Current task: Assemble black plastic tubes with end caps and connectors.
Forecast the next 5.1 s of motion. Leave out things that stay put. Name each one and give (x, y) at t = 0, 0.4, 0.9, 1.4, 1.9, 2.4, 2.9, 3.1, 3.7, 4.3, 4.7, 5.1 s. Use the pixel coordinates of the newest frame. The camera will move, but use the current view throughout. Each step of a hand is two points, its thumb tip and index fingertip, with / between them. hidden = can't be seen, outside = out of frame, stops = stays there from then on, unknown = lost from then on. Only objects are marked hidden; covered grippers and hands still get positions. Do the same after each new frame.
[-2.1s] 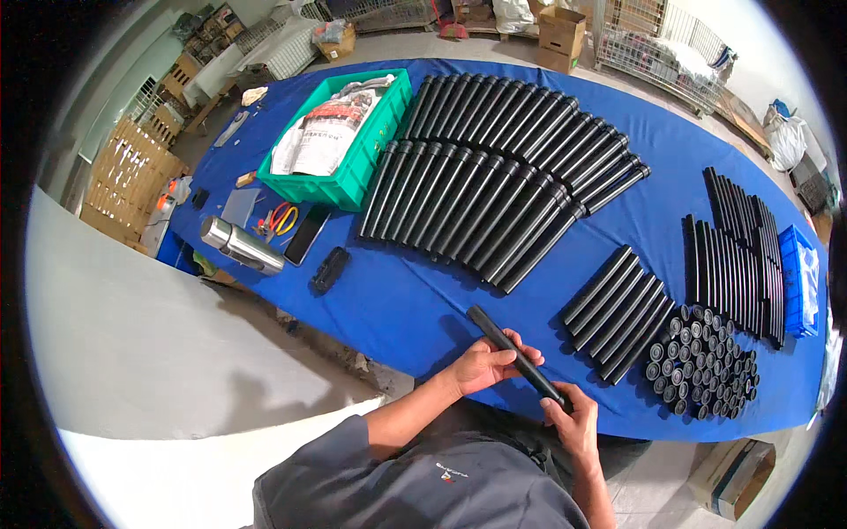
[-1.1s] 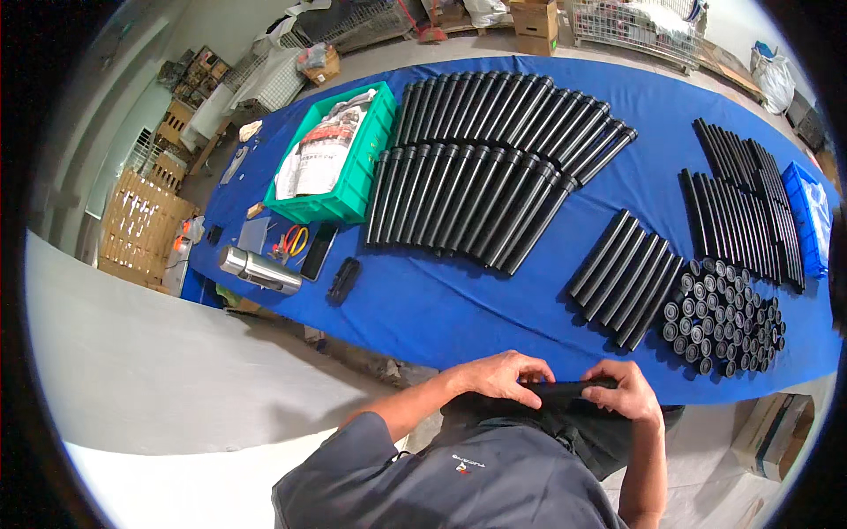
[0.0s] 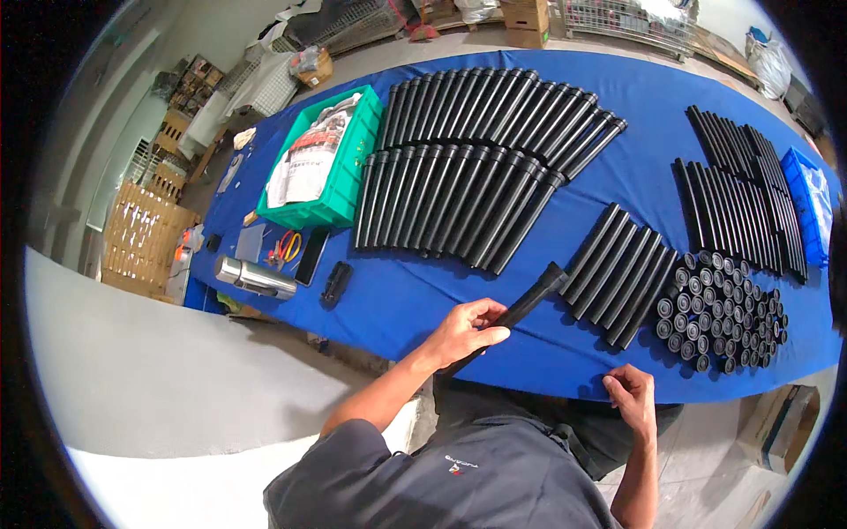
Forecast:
black plastic tube with end cap: (506, 320) (497, 314) (358, 194) stops
black plastic tube: (589, 241) (589, 241) (589, 241) (589, 241) (589, 241) (589, 241) (589, 241) (581, 239) (513, 303) (507, 309) stops
left hand: (508, 332)/(508, 316) (497, 324)/(496, 307) (366, 191)/(354, 188) (370, 193)/(356, 188) (368, 198)/(351, 190) (494, 239)/(492, 224) (568, 263)/(567, 249) (565, 254)/(569, 234) (481, 328)/(498, 296) (489, 340)/(492, 302) stops
right hand: (607, 378)/(609, 381) (608, 377)/(610, 382) (614, 372)/(615, 380) (617, 369)/(618, 377) (609, 371)/(610, 377) (607, 374)/(609, 374) (606, 373)/(609, 373) (606, 373)/(608, 371) (688, 369)/(718, 355) (670, 290)/(677, 282) (669, 290)/(676, 282) (678, 285)/(685, 280)

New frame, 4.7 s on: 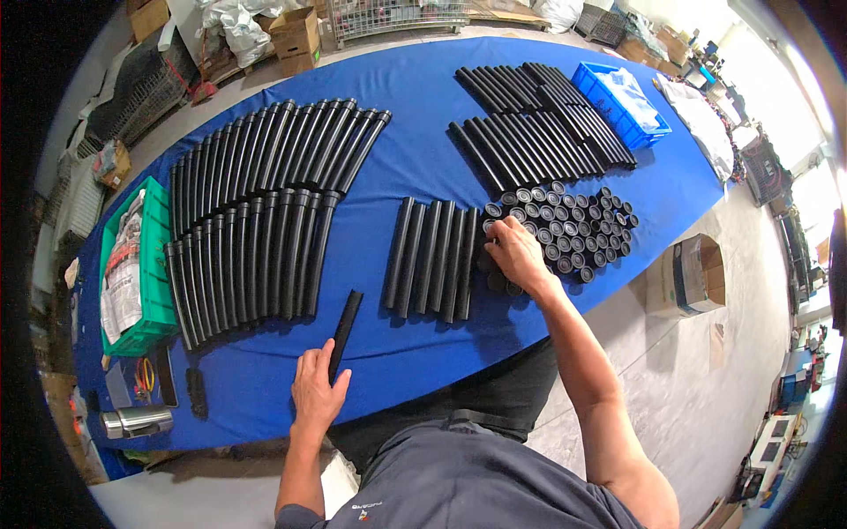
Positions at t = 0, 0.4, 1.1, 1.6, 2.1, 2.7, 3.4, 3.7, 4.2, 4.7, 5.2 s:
black round end cap: (490, 227) (494, 220) (496, 321) stops
left hand: (346, 374)/(328, 341) (346, 374)/(330, 342) (340, 371)/(324, 340) (359, 477)/(358, 458) (346, 518)/(352, 515) (349, 514)/(359, 507) (362, 502)/(371, 495) (378, 484)/(389, 475) (355, 501)/(356, 498) (342, 512)/(360, 499) (325, 407)/(324, 403)
right hand: (489, 245)/(493, 234) (495, 237)/(500, 229) (492, 333)/(502, 316) (494, 199)/(507, 191) (491, 197)/(508, 194) (496, 197)/(498, 195) (507, 227)/(512, 222) (529, 310)/(531, 311) (520, 312)/(525, 314) (523, 314)/(527, 316) (542, 229)/(542, 220)

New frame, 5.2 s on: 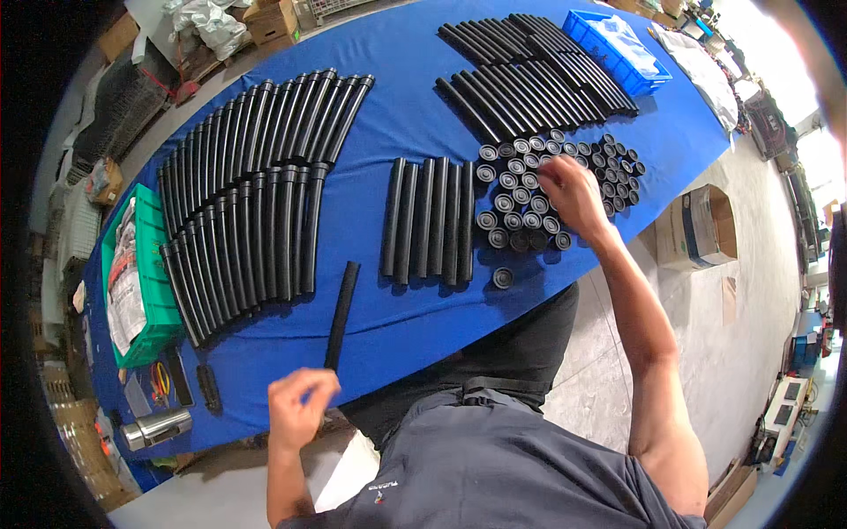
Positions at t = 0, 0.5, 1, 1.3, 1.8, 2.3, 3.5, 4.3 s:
black plastic tube: (340, 320) (340, 320) (340, 320) (340, 320) (341, 313) (339, 306) (387, 369) (402, 386)
left hand: (332, 386)/(331, 382) (340, 357)/(307, 335) (345, 356)/(315, 334) (343, 356)/(317, 334) (343, 328)/(319, 307) (348, 313)/(329, 291) (382, 387)/(381, 361) (382, 407)/(382, 393)
right hand: (544, 180)/(542, 170) (508, 148)/(511, 142) (506, 149)/(511, 140) (506, 150)/(509, 141) (502, 287)/(502, 268) (488, 293)/(512, 264) (406, 387)/(393, 338) (404, 401)/(391, 380)

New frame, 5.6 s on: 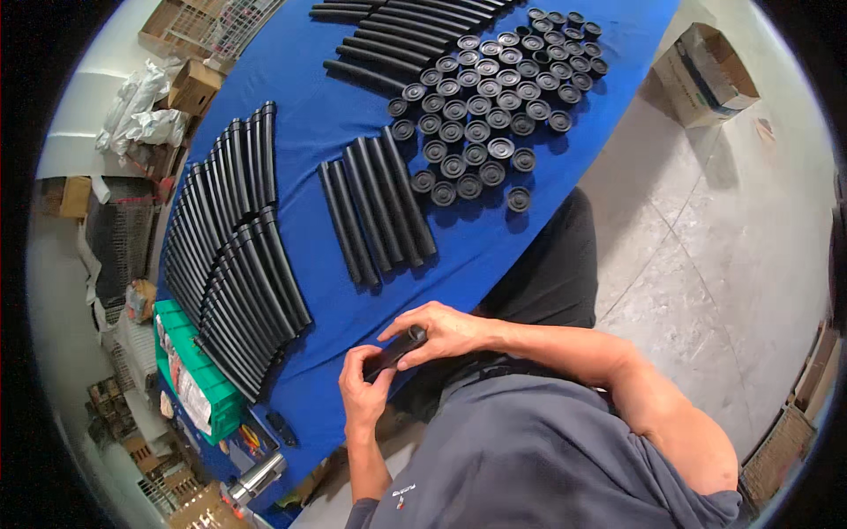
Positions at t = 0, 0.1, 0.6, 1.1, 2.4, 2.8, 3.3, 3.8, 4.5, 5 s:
black plastic tube: (393, 353) (392, 350) (393, 347) (388, 349) (357, 358) (385, 353) (386, 353) (386, 352) (377, 351) (342, 355)
left hand: (391, 366)/(376, 352) (388, 366)/(375, 350) (389, 365)/(376, 350) (383, 366)/(370, 352) (364, 361)/(353, 344) (396, 367)/(399, 368) (386, 367)/(374, 351) (385, 365)/(371, 346) (381, 380)/(379, 371) (358, 356)/(355, 337)
right hand: (403, 366)/(383, 336) (405, 361)/(383, 334) (400, 356)/(387, 333) (396, 360)/(380, 336) (420, 372)/(389, 332) (419, 347)/(406, 328) (413, 353)/(384, 334) (405, 357)/(391, 337) (397, 345)/(387, 327) (460, 275)/(470, 242)

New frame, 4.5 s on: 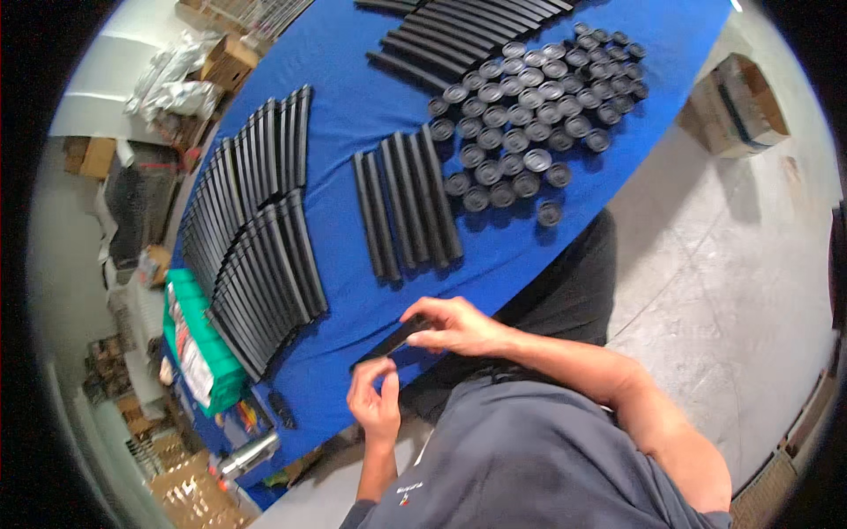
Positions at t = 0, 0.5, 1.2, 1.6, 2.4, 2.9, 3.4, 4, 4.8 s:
black plastic tube: (390, 344) (354, 344) (352, 342) (354, 345) stops
black round end cap: (549, 214) (549, 214) (550, 203) (560, 208) (502, 251) (505, 248) (505, 248) (505, 248) (436, 316)
black round end cap: (525, 185) (525, 185) (525, 185) (525, 185) (525, 185) (547, 190) (547, 179) (533, 181) (533, 181)
left hand: (390, 373)/(389, 363) (370, 346)/(369, 327) (365, 346)/(365, 325) (371, 347)/(368, 326) (377, 349)/(373, 328) (379, 348)/(373, 326) (384, 346)/(377, 327) (384, 347)/(379, 326) (376, 345)/(373, 323)
right hand: (411, 340)/(403, 321) (485, 279)/(499, 248) (547, 217)/(555, 203) (556, 224)/(567, 202) (502, 265)/(502, 231) (569, 195)/(564, 186) (544, 175)/(555, 173) (545, 170)/(555, 167) (437, 334)/(431, 304)

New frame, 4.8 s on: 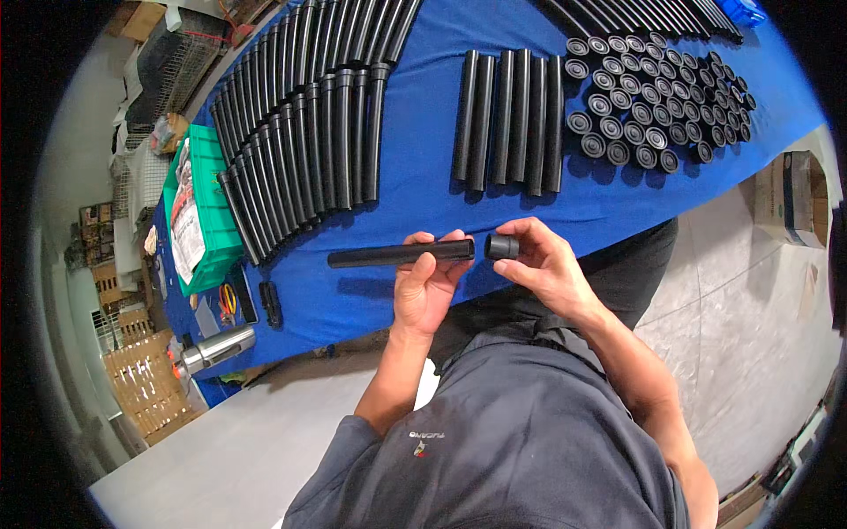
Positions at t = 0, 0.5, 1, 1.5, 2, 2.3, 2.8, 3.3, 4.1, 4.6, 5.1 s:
black plastic tube: (401, 254) (411, 252) (410, 250) (413, 248) (411, 252) (422, 249) (420, 251) stops
black round end cap: (502, 247) (502, 246) (501, 244) (500, 244) (506, 243) (509, 242) (497, 245) (486, 248) (483, 257) (483, 247) (487, 254)
left hand: (425, 258)/(426, 234) (451, 250)/(444, 228) (457, 249)/(449, 229) (460, 247)/(452, 229) (433, 259)/(434, 223) (395, 255)/(395, 237) (390, 262)/(387, 245) (389, 258)/(382, 238) (400, 258)/(393, 237) (399, 257)/(388, 236) (394, 258)/(386, 239)
right hand: (498, 266)/(499, 233) (498, 259)/(495, 227) (497, 255)/(491, 226) (497, 257)/(491, 227) (482, 260)/(483, 233) (484, 257)/(487, 234) (474, 256)/(476, 233) (464, 264)/(463, 234) (463, 270)/(463, 239) (462, 260)/(462, 233) (463, 268)/(462, 241)

